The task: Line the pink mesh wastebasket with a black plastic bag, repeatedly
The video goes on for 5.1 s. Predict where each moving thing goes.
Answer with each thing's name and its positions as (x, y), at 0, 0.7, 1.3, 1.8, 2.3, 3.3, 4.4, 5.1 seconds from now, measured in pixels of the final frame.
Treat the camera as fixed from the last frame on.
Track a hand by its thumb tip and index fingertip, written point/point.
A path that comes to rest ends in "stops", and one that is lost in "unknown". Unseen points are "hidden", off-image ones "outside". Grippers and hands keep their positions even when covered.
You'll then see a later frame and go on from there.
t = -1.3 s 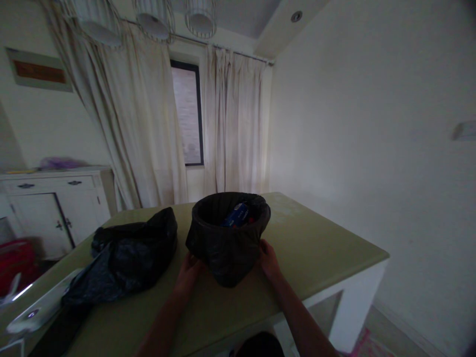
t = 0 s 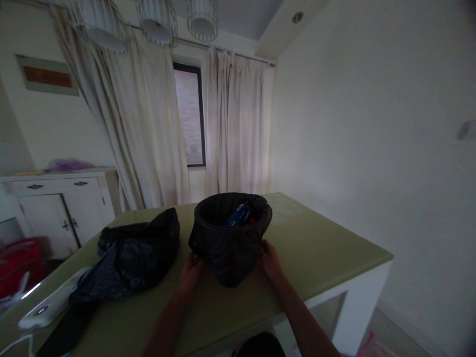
black plastic bag with trash: (231, 241) (231, 241) (227, 231) (236, 221) (238, 215) (236, 210) (233, 205) (229, 210)
left hand: (208, 256)/(201, 246) (204, 255)/(201, 248) (197, 229)/(192, 219) (208, 211)/(210, 210) (225, 219)/(222, 206) (226, 219)/(219, 218) (198, 192)/(196, 198) (202, 185)/(204, 170)
right hand: (258, 245)/(256, 248) (256, 245)/(256, 241) (258, 244)/(258, 237) (257, 247)/(262, 230) (255, 244)/(268, 226) (271, 196)/(268, 192) (277, 155)/(278, 170) (214, 190)/(214, 191)

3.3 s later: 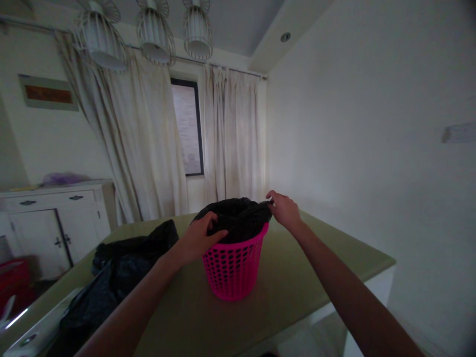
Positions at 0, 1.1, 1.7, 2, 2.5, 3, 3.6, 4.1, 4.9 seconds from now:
black plastic bag with trash: (234, 220) (232, 216) (227, 221) (225, 224) (232, 221) (233, 216) (233, 223) (233, 220) (229, 220)
left hand: (225, 231)/(218, 230) (196, 204)/(195, 210) (200, 198)/(202, 182) (206, 193)/(212, 198) (214, 200)/(210, 198) (220, 204)/(220, 203) (224, 198)/(224, 205) (224, 186)/(229, 196) (228, 193)/(228, 200)
right hand: (269, 205)/(266, 201) (272, 166)/(274, 180) (212, 201)/(212, 203) (213, 217)/(217, 202) (272, 200)/(272, 202) (265, 202)/(259, 192) (246, 186)/(247, 189) (231, 193)/(231, 195) (230, 200)/(225, 198)

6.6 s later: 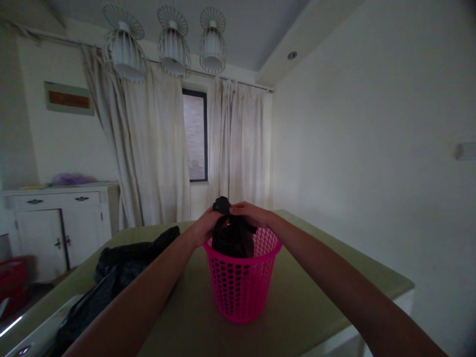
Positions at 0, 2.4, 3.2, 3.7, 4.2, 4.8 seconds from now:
black plastic bag with trash: (233, 234) (255, 244) (304, 209) (294, 250) (304, 259) (304, 259)
empty black plastic bag: (121, 275) (121, 275) (121, 275) (121, 275) (147, 278) (154, 282)
left hand: (233, 211)/(230, 213) (246, 243)/(250, 239) (200, 257)/(203, 243) (161, 278)/(149, 255) (174, 287)/(167, 281) (163, 302)/(156, 291)
right hand: (229, 212)/(225, 217) (234, 251)/(229, 240) (305, 199)/(307, 195) (300, 246)/(302, 236) (287, 284)/(284, 266) (284, 287)/(281, 285)

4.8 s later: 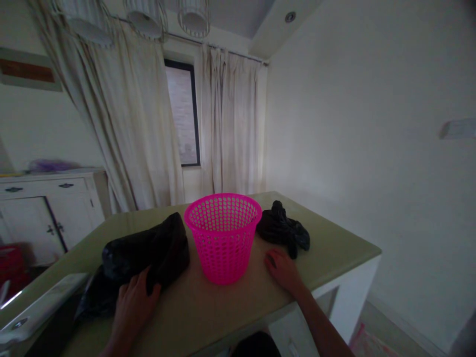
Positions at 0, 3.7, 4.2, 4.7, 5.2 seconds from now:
empty black plastic bag: (141, 259) (165, 305) (191, 260) (214, 221) (222, 215)
right hand: (268, 258)/(266, 257) (244, 284)/(242, 270) unknown

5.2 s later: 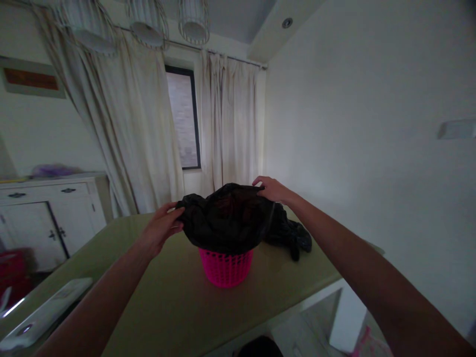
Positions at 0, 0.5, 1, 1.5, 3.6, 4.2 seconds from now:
empty black plastic bag: (225, 218) (223, 219) (225, 231) (227, 243) (224, 247) (224, 248)
left hand: (187, 209)/(183, 205) (196, 215)/(197, 213) unknown
right hand: (258, 196)/(253, 188) (253, 209)/(251, 207) unknown

